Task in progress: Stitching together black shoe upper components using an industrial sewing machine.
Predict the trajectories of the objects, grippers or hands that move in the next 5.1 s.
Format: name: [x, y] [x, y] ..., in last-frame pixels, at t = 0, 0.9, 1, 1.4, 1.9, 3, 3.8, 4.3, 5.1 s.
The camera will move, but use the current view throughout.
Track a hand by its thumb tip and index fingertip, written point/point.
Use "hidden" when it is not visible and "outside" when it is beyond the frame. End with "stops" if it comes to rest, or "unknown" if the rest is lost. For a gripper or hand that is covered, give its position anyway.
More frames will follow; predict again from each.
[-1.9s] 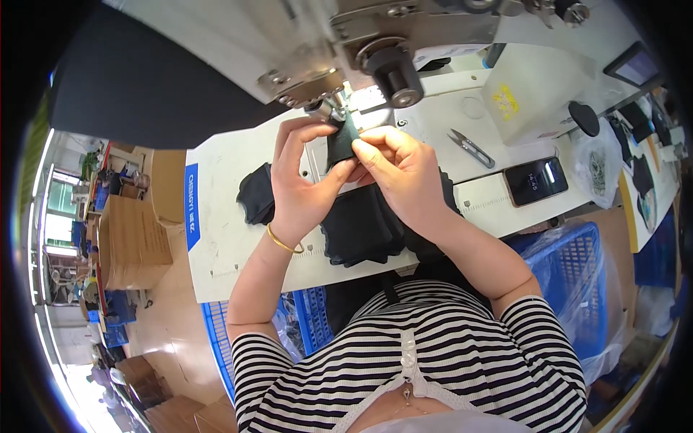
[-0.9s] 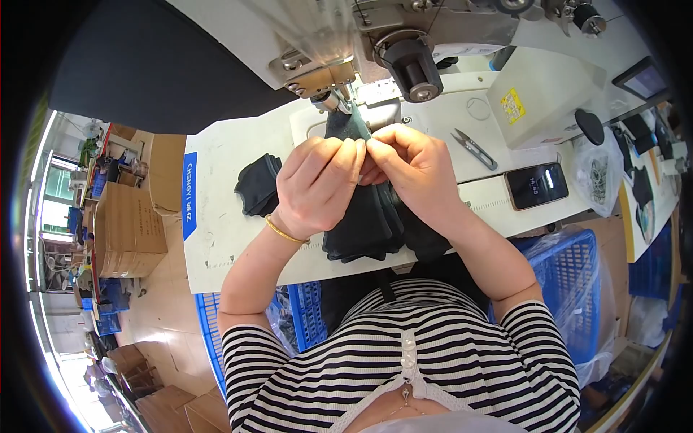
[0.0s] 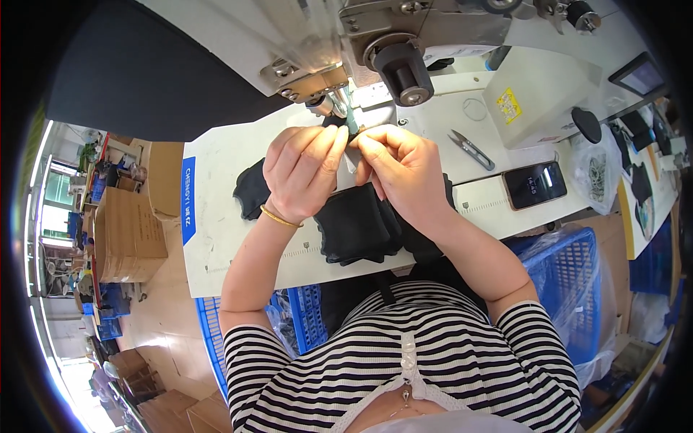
black shoe upper piece: [341, 122] [338, 123] [339, 124] [339, 119] [264, 140] [258, 183] [258, 183] [258, 183] hidden
black shoe upper piece: hidden hidden hidden [353, 222] [353, 222] [381, 232] [373, 218] [358, 197] [342, 171]
left hand: [330, 147]/[342, 131] [327, 126]/[331, 115] [328, 126]/[332, 115] [330, 128]/[329, 116] [248, 161]/[249, 136] [368, 212]/[370, 203] [374, 196]/[369, 183] [334, 169]/[331, 160] [332, 129]/[335, 121]

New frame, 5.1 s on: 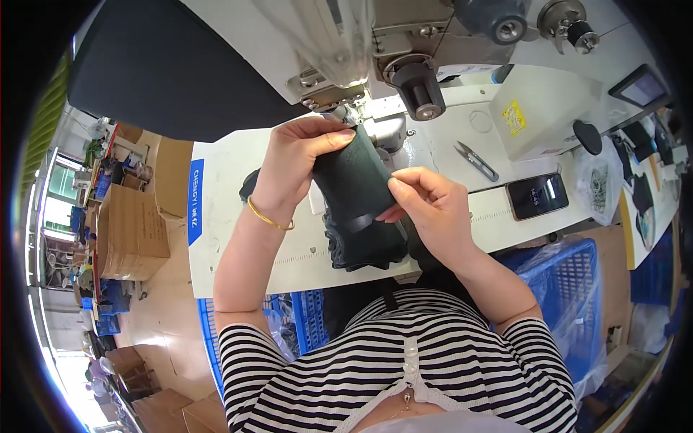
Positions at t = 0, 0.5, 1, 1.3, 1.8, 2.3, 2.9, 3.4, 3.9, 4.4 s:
black shoe upper piece: [353, 178] [353, 173] [349, 167] [349, 172] [345, 158] [343, 141] [354, 145] [359, 137] [357, 136] [352, 130]
left hand: [344, 137]/[347, 129] [344, 128]/[344, 123] [338, 123]/[339, 111] [338, 127]/[333, 116] [324, 112]/[331, 101] [312, 84]/[314, 75] [353, 163]/[343, 137] [352, 164]/[367, 154] [348, 169]/[360, 150] [342, 155]/[353, 139]
right hand: [394, 182]/[383, 186] [395, 176]/[382, 180] [388, 173]/[377, 174] [388, 185]/[378, 183] [382, 167]/[372, 167] [372, 151]/[364, 148] [373, 159]/[366, 155] [379, 155]/[369, 160] [376, 158]/[371, 167] [372, 148]/[364, 160]

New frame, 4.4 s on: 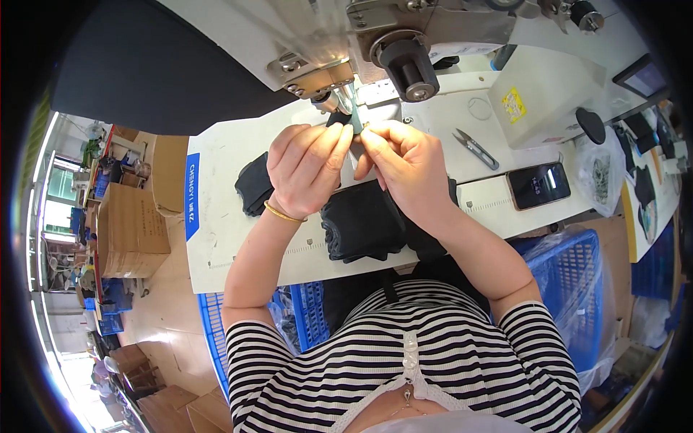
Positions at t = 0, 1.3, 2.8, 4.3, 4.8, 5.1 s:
black shoe upper piece: [344, 119] [344, 120] [258, 182] stops
black shoe upper piece: [360, 221] [360, 221] [359, 228] [380, 222] [378, 220] [361, 199]
left hand: [336, 146]/[346, 129] [333, 123]/[338, 112] [369, 198]/[361, 181] [371, 199]/[362, 192] [376, 196]/[375, 184] [351, 167]/[350, 158]
right hand: [367, 138]/[359, 150] [363, 160]/[357, 170] [438, 205]/[456, 182] [398, 200]/[400, 187] [396, 201]/[397, 191] [394, 203]/[394, 193]

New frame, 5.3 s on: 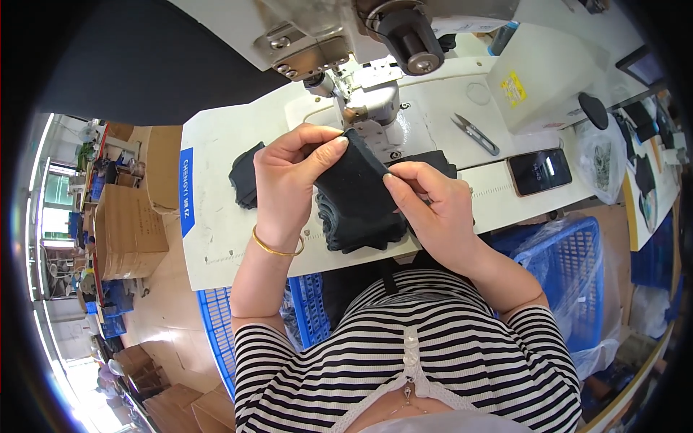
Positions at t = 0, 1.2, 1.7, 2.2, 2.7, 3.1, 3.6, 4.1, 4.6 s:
black shoe upper piece: [353, 179] [337, 146] [337, 147] [335, 142] [334, 140] [332, 128] [352, 117] [353, 111] [348, 112]
left hand: [342, 143]/[340, 133] [333, 104]/[333, 96] [331, 104]/[332, 97] [329, 97]/[326, 86] [325, 93]/[327, 78] [299, 74]/[309, 64] [353, 146]/[334, 114] [343, 143]/[356, 132] [349, 159]/[359, 138]
right hand: [389, 185]/[389, 177] [377, 142]/[371, 144] [378, 144]/[370, 147] [376, 138]/[367, 141] [378, 152]/[368, 156] [368, 132]/[358, 137] [362, 132]/[354, 130] [377, 137]/[369, 138] [373, 136]/[367, 142]

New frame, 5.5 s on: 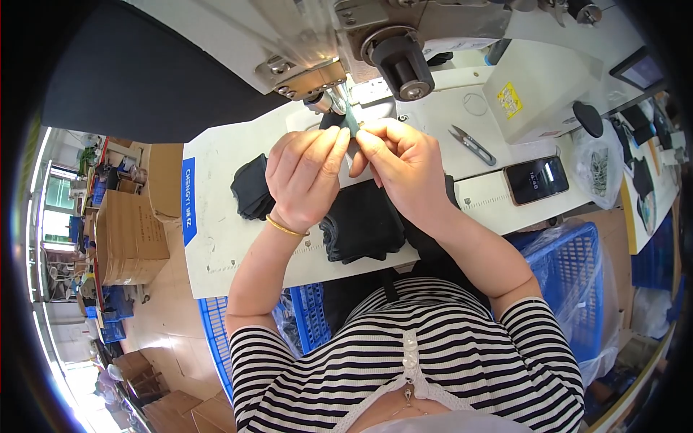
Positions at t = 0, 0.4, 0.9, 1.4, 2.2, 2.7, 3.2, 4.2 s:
black shoe upper piece: [341, 120] [339, 116] [337, 125] [338, 125] [321, 124] [264, 187] stops
black shoe upper piece: hidden [357, 223] [357, 223] [357, 223] [357, 223] [357, 223] [376, 222] [380, 222]
left hand: [334, 155]/[344, 133] [328, 134]/[336, 116] [329, 125]/[333, 113] [328, 120]/[331, 112] [319, 128]/[319, 108] [271, 197]/[265, 168] [369, 194]/[366, 183] [370, 198]/[363, 193]
right hand: [362, 138]/[357, 149] [369, 145]/[360, 152] [364, 153]/[359, 161] [359, 159]/[354, 168] [437, 190]/[451, 167] [438, 193]/[449, 167] [437, 192]/[446, 171] [405, 193]/[398, 184]

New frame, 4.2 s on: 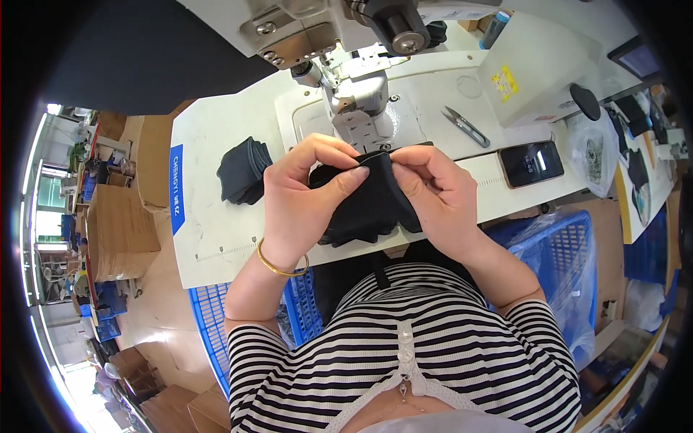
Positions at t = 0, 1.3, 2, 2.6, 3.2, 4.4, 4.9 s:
black shoe upper piece: [370, 197] [363, 178] [346, 174] [323, 141] [323, 142] [314, 131] [309, 117]
left hand: [360, 175]/[352, 170] [333, 149]/[331, 140] [322, 136]/[320, 128] [320, 94]/[318, 88] [319, 95]/[318, 91] [304, 82]/[310, 72] [283, 67]/[288, 56]
right hand: [397, 169]/[389, 160] [398, 180]/[400, 167] [389, 176]/[390, 170] [376, 139]/[364, 141] [374, 142]/[364, 145] [363, 135]/[356, 139] [349, 119]/[341, 120]

